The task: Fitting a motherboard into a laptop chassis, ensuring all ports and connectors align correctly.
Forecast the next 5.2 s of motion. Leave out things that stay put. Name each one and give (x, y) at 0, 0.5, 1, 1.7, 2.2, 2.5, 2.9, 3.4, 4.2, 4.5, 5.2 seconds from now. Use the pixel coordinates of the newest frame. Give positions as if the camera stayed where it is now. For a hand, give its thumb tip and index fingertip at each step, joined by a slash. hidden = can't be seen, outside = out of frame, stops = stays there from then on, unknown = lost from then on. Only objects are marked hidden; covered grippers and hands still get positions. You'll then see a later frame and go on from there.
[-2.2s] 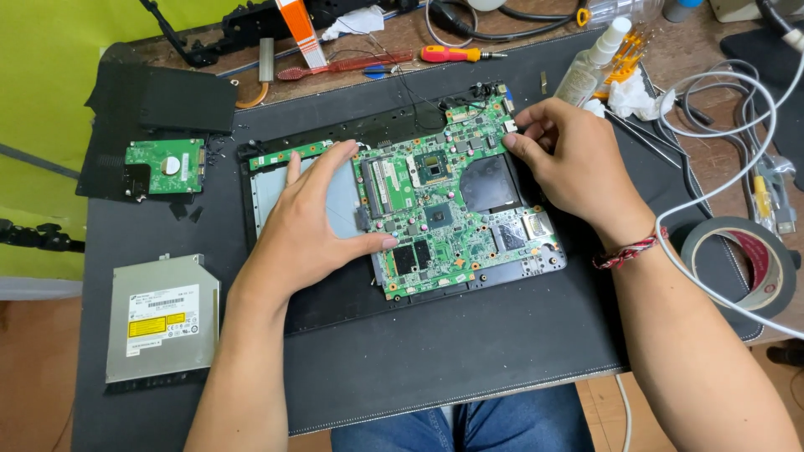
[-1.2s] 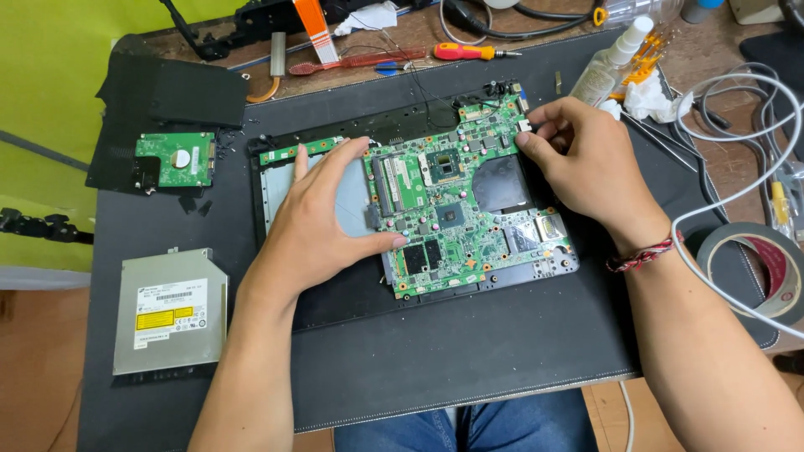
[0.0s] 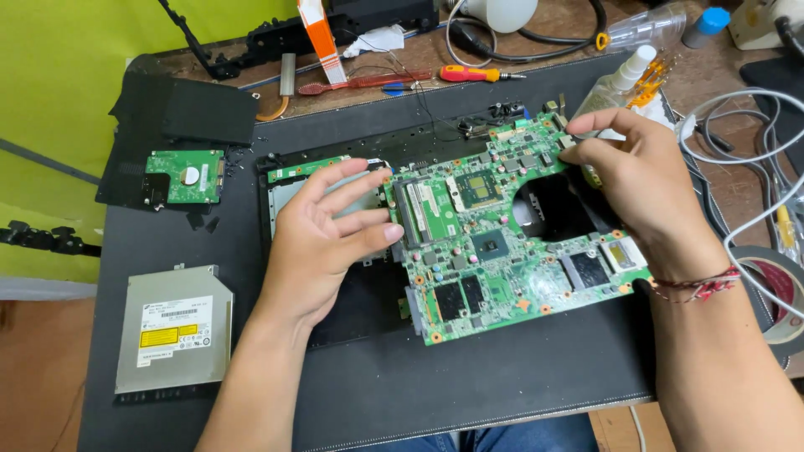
left hand: (395, 234)/(367, 169) (389, 230)/(391, 213) (336, 200)/(343, 197) (340, 190)/(340, 182) (347, 197)/(350, 188) (352, 200)/(357, 186) (344, 192)/(347, 174) (336, 192)/(325, 168) (367, 199)/(349, 163) (255, 168)/(252, 163) (240, 174)/(245, 178)
right hand: (568, 153)/(568, 134) (547, 178)/(545, 158) (499, 207)/(515, 190) (517, 194)/(533, 171) (523, 197)/(533, 169) (521, 198)/(512, 157) (522, 188)/(516, 160) (565, 138)/(529, 127) (515, 174)/(499, 148) (584, 119)/(631, 173) (622, 96)/(671, 148)

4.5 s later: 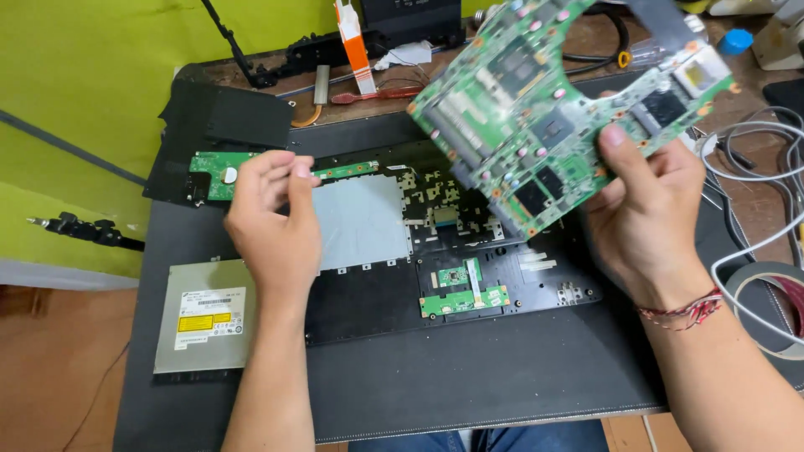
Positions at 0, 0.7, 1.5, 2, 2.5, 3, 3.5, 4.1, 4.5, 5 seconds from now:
left hand: (300, 167)/(298, 162) (285, 172)/(289, 176) (381, 216)/(382, 188) (370, 210)/(375, 195) (366, 206)/(373, 189) (380, 224)/(384, 171) (364, 210)/(359, 149) (218, 163)/(241, 148) (213, 164)/(258, 147) (217, 165)/(249, 144)
right hand: (608, 131)/(652, 183) (645, 110)/(692, 161) (529, 185)/(519, 174) (527, 196)/(502, 180) (525, 185)/(576, 214) (533, 169)/(522, 197) (525, 193)/(509, 216) (530, 208)/(493, 173) (562, 156)/(530, 153) (656, 112)/(632, 114)

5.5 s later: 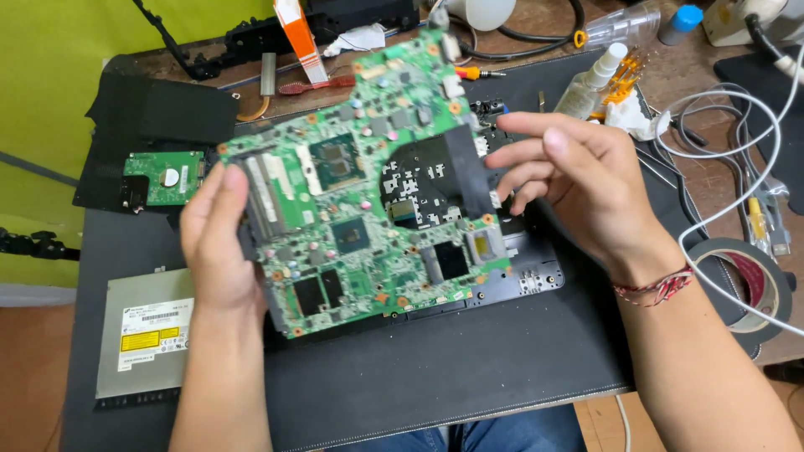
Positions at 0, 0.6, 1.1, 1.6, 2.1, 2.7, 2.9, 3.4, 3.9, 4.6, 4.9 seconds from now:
left hand: (238, 174)/(266, 169) (338, 202)/(309, 172) (346, 203)/(352, 196) (345, 199)/(336, 164) (326, 193)/(327, 163) (181, 161)/(184, 143) (175, 162)/(181, 146) (167, 164)/(160, 144) (175, 163)/(176, 140) (283, 173)/(287, 149) (351, 197)/(335, 169)
right hand: (544, 141)/(501, 124) (498, 172)/(496, 125) (500, 172)/(493, 118) (499, 164)/(496, 112) (521, 140)/(498, 107) (415, 231)/(406, 196) (405, 211)/(407, 203) (467, 135)/(465, 111) (471, 109)/(488, 91) (499, 65)/(471, 105) (521, 135)/(510, 134)

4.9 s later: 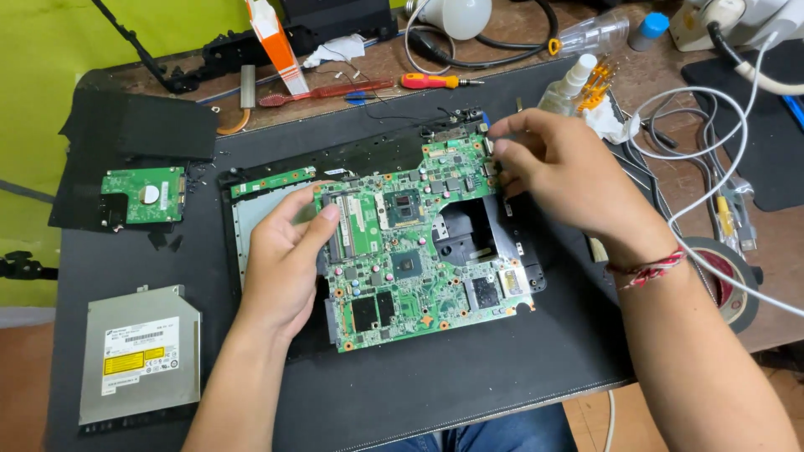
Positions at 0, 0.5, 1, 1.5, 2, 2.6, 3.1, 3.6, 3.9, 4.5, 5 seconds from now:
left hand: (335, 211)/(319, 183) (331, 211)/(329, 197) (337, 212)/(335, 200) (343, 206)/(332, 190) (345, 196)/(331, 180) (350, 201)/(331, 181) (354, 208)/(331, 187) (351, 206)/(330, 188) (346, 201)/(322, 182) (350, 208)/(331, 188) (352, 210)/(335, 194)
right hand: (498, 146)/(488, 144) (492, 161)/(487, 135) (492, 154)/(496, 136) (496, 145)/(500, 125) (495, 137)/(497, 120) (492, 143)/(492, 125) (493, 149)/(494, 128) (490, 154)/(496, 124) (483, 157)/(489, 127) (487, 166)/(495, 138) (488, 166)/(498, 138)

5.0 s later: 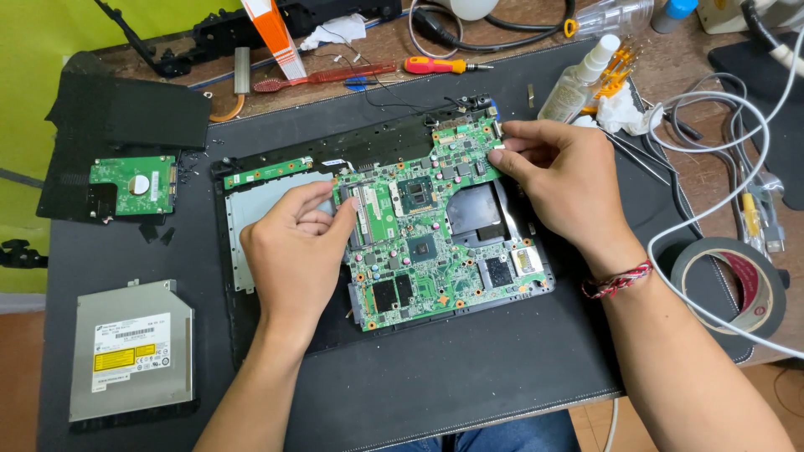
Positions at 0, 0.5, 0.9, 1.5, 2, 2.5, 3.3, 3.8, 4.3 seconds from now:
left hand: (349, 204)/(330, 187) (343, 205)/(324, 187) (349, 208)/(328, 188) (356, 207)/(334, 191) (356, 196)/(333, 182) (343, 191)/(326, 176) (351, 210)/(344, 186) (369, 224)/(335, 235) (370, 225)/(336, 242)
right hand: (496, 158)/(507, 127) (502, 155)/(503, 125) (502, 160)/(500, 137) (510, 159)/(507, 154) (515, 153)/(512, 148) (517, 157)/(514, 153) (512, 162)/(510, 153) (510, 164)/(510, 165) (504, 162)/(513, 177)

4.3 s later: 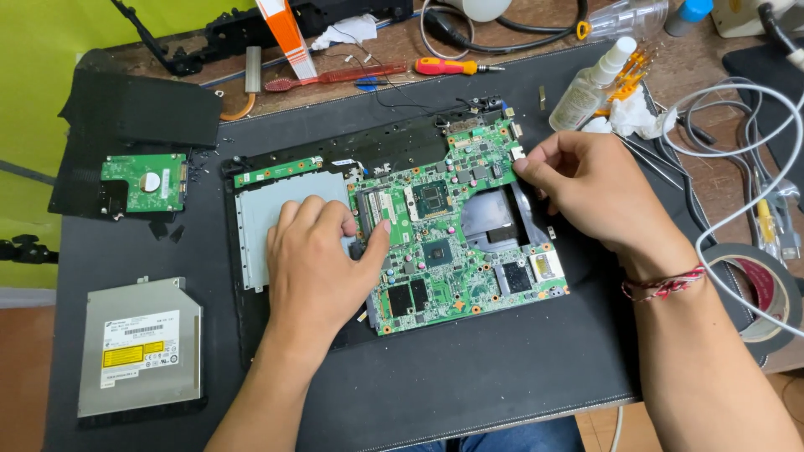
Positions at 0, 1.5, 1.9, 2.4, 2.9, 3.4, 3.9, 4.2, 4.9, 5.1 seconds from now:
left hand: (382, 225)/(348, 241) (233, 286)/(221, 280) (152, 199)/(167, 200) (365, 231)/(369, 235) (258, 168)/(340, 189) (340, 205)/(331, 180) (346, 209)/(344, 197) (349, 212)/(350, 206) (355, 219)/(355, 217) (354, 219)/(356, 221)
right hand: (518, 163)/(526, 178) (617, 94)/(582, 119) (589, 106)/(559, 119) (521, 222)/(482, 213) (525, 158)/(505, 153) (535, 134)/(579, 180) (517, 151)/(529, 174) (515, 152)/(528, 164) (512, 162)/(527, 177) (512, 163)/(527, 179)

